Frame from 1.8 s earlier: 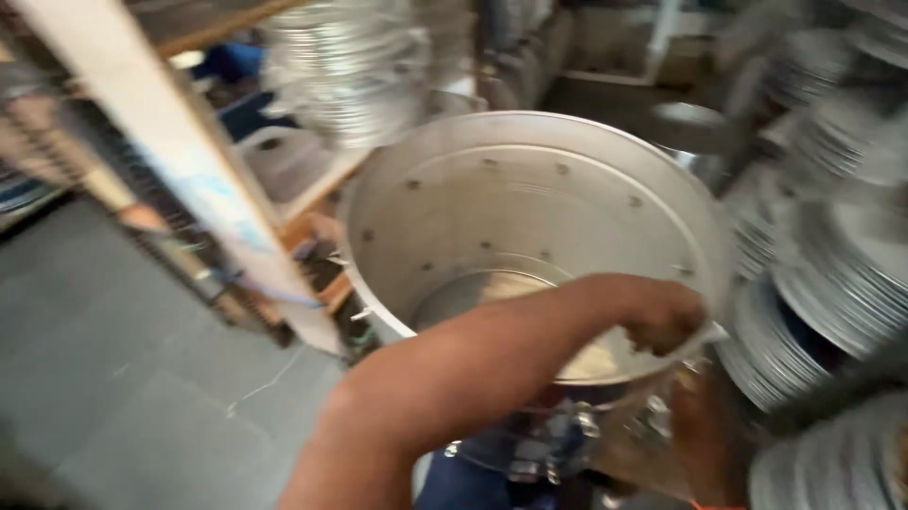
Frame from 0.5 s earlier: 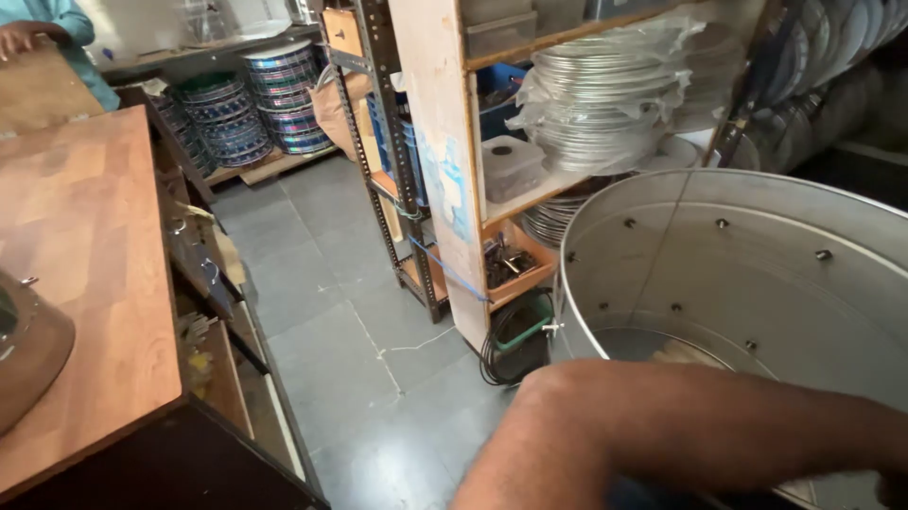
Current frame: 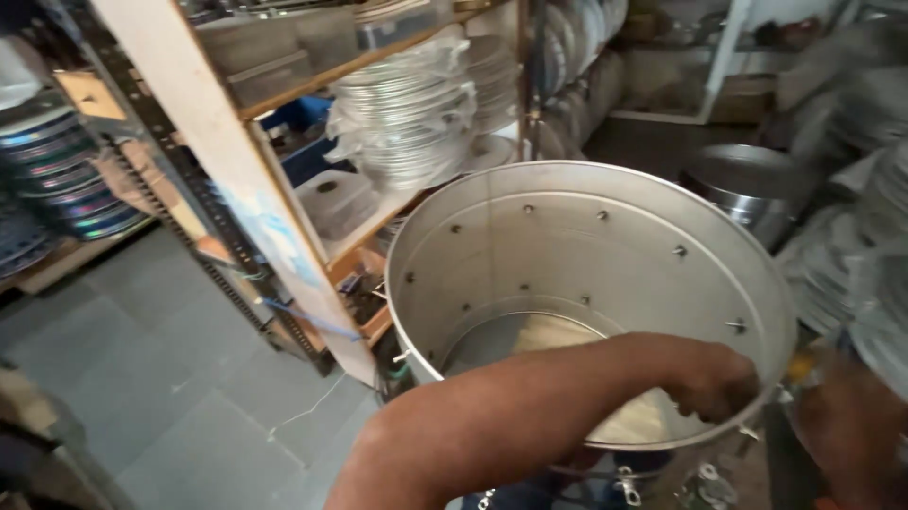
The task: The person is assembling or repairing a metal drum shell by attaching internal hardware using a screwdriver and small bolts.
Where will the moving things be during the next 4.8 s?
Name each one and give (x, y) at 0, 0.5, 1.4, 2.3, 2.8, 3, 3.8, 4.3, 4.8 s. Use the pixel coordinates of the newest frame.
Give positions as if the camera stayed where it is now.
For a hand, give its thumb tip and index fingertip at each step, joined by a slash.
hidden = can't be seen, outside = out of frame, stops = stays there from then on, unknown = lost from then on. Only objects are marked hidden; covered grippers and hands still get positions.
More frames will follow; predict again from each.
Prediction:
large steel drum shell: (585, 329) (582, 315) (539, 285) (553, 296) (566, 309) (564, 311) (563, 304) (535, 283) (534, 281)
yellow-handled screwdriver: hidden outside outside (868, 307) (857, 322) (851, 325) hidden hidden (703, 465)
left hand: (720, 422)/(726, 425) (728, 408)/(733, 411) (727, 410)/(733, 410) (746, 426)/(744, 413) (827, 322)/(770, 346) (834, 417)/(748, 403) (800, 390)/(770, 387) (804, 371)/(766, 368) (805, 367)/(767, 362)
right hand: (792, 411)/(806, 403) outside outside (888, 258)/(861, 253) (895, 306)/(899, 265) (882, 327)/(890, 270) (779, 404)/(791, 370) (749, 421)/(748, 382) (672, 486)/(686, 483)

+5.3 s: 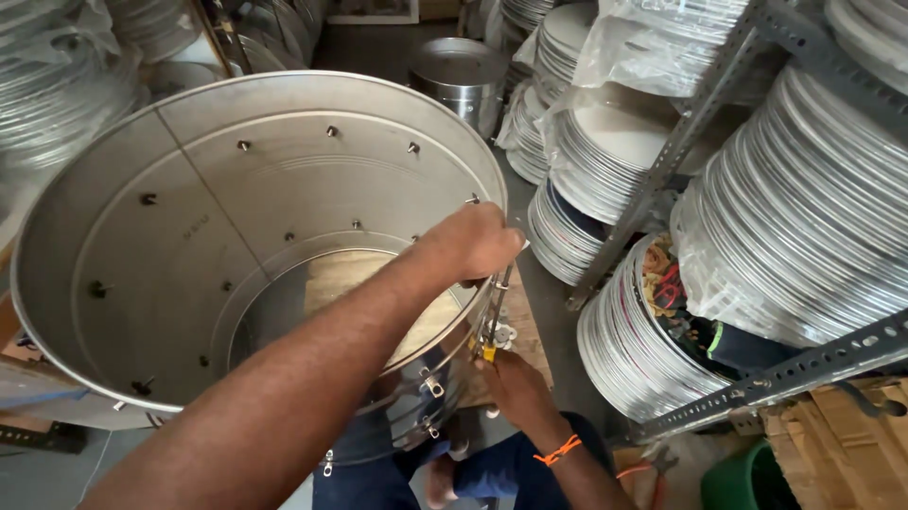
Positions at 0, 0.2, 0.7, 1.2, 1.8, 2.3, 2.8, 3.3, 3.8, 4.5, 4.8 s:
large steel drum shell: (267, 258) (267, 257) (258, 264) (259, 272) (261, 271) (267, 267) (286, 264) (291, 264) (279, 277) (275, 276) (298, 283)
yellow-handled screwdriver: (492, 337) (493, 337) (478, 404) (478, 392) (495, 383) (535, 335) (538, 244) (537, 197) (535, 197) (724, 443) (652, 444)
left hand: (514, 234)/(492, 241) (514, 233)/(492, 240) (515, 233)/(491, 239) (503, 245)/(462, 257) (451, 358)/(431, 345) (441, 360)/(438, 352) (453, 363)/(434, 358) (457, 363)/(432, 355) (457, 367)/(433, 354) (246, 442)/(200, 399) (263, 428)/(218, 416)
right hand: (482, 363)/(487, 360) (484, 364)/(490, 368) (480, 435)/(470, 460) (453, 445)/(483, 434) (443, 449)/(467, 445) (499, 290)/(519, 306) (515, 170)/(516, 200) (520, 104)/(528, 150) (519, 107)/(524, 145) (795, 405)/(752, 436) (730, 386)/(703, 424)

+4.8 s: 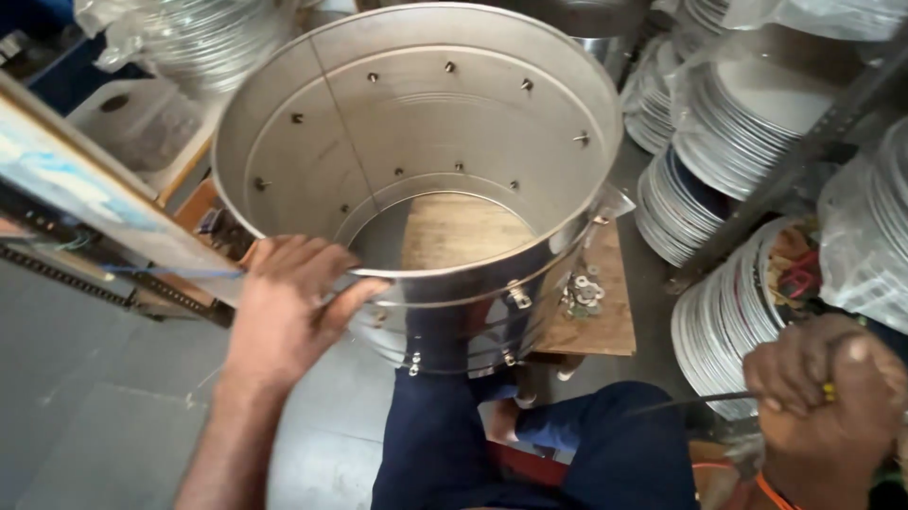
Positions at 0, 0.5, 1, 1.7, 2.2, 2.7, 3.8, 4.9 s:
large steel drum shell: (418, 181) (423, 185) (399, 178) (399, 156) (393, 155) (396, 147) (421, 175) (461, 188)
yellow-handled screwdriver: (752, 395) (805, 393) outside (790, 170) (683, 122) (651, 172) (573, 304) (578, 313)
left hand: (385, 290)/(350, 274) (553, 241)/(520, 248) (531, 164)/(525, 151) (593, 213)/(604, 206) (598, 214)/(598, 203) (597, 219)/(602, 207) (598, 215)/(604, 216) (601, 224)/(608, 224)
right hand: (868, 349)/(820, 386) outside/(890, 389) outside outside/(907, 146) (720, 3)/(722, 31) (674, 126)/(666, 137) (552, 357)/(571, 350) (618, 208)/(623, 199)

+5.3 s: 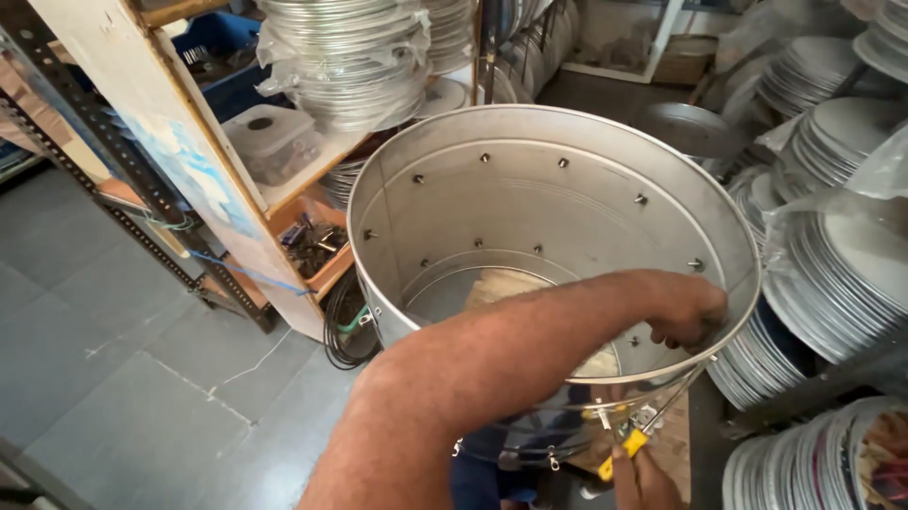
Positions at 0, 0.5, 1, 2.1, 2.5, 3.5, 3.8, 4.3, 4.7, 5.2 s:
large steel drum shell: (553, 279) (545, 273) (529, 278) (505, 245) (497, 247) (524, 242) (518, 242) (524, 254) stops
yellow-handled screwdriver: (641, 432) (637, 444) (647, 455) (824, 266) (790, 254) (795, 256) (736, 298) (671, 377) (665, 407) (658, 440)
left hand: (689, 341)/(692, 345) (689, 349)/(689, 348) (694, 344)/(693, 350) (701, 351)/(700, 332) (695, 333)/(692, 324) (754, 328)/(710, 326) (752, 327)/(711, 325) (763, 318)/(727, 312) stops
right hand: (620, 451)/(618, 447) (617, 466)/(611, 466) (605, 504)/(606, 472) (868, 198)/(864, 193) (837, 192)/(816, 186) (809, 242)/(828, 199) (726, 308)/(744, 273) (663, 395)/(673, 387) (651, 420)/(654, 420) (623, 503)/(648, 466)

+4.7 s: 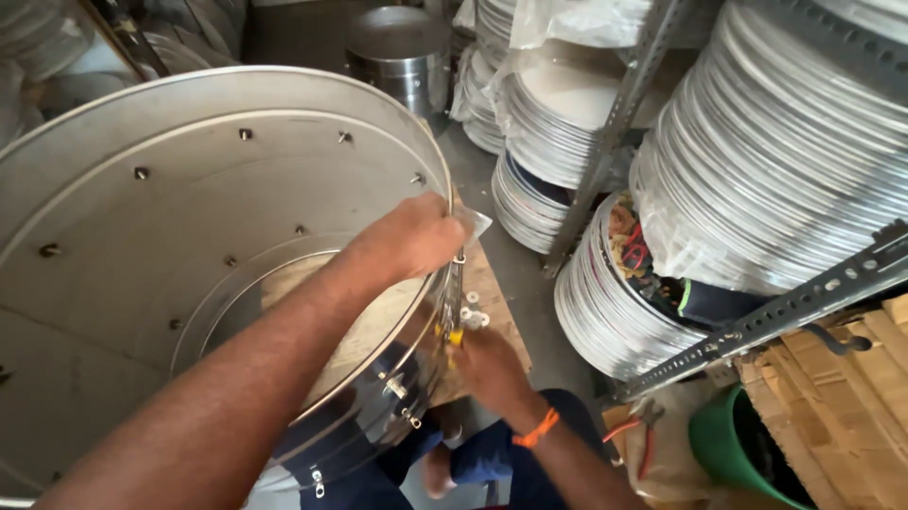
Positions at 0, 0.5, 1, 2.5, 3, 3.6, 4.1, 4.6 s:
yellow-handled screwdriver: (455, 326) (456, 363) (461, 338) (479, 143) (475, 180) (465, 283) (455, 331) (451, 359)
left hand: (462, 214)/(451, 219) (462, 213)/(448, 222) (469, 213)/(460, 216) (464, 241)/(446, 239) stops
right hand: (449, 345)/(455, 342) (450, 441)/(460, 389) (442, 408)/(457, 366) (477, 64)/(465, 63) (476, 137)/(465, 145) (473, 271)/(459, 281) (450, 359)/(456, 351) (437, 404)/(444, 397)

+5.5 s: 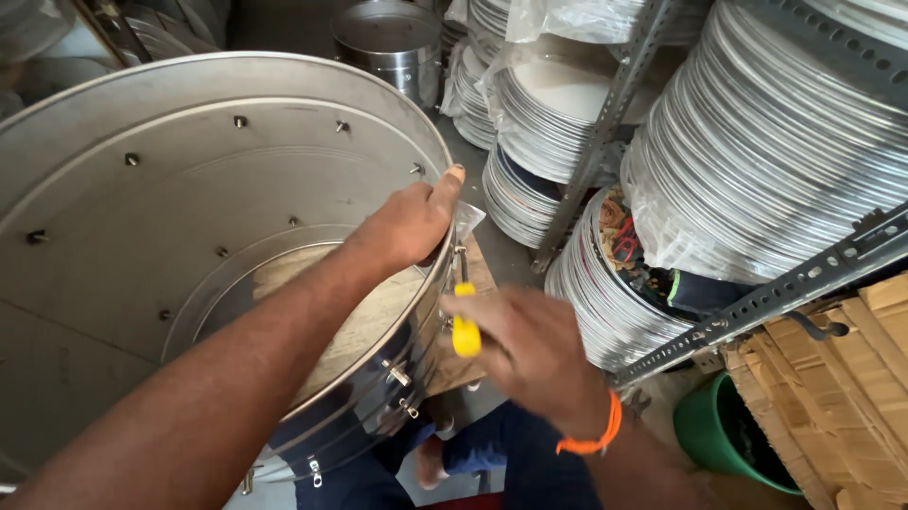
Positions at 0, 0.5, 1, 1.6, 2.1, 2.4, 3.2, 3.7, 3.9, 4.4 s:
yellow-handled screwdriver: (465, 305) (464, 167) (468, 151) (467, 139) (465, 130) (465, 132) (470, 125) (477, 199) (472, 270) (450, 338)
left hand: (455, 170)/(434, 209) (448, 167)/(444, 224) (466, 216)/(465, 240) (458, 243)/(439, 243) (457, 242)/(442, 239) stops
right hand: (450, 336)/(453, 300) (447, 141)/(458, 134) (448, 115)/(466, 116) (451, 96)/(467, 101) (452, 80)/(465, 91) (450, 80)/(464, 92) (461, 68)/(466, 80) (481, 174)/(474, 182) (482, 261)/(470, 268) (442, 374)/(439, 367)

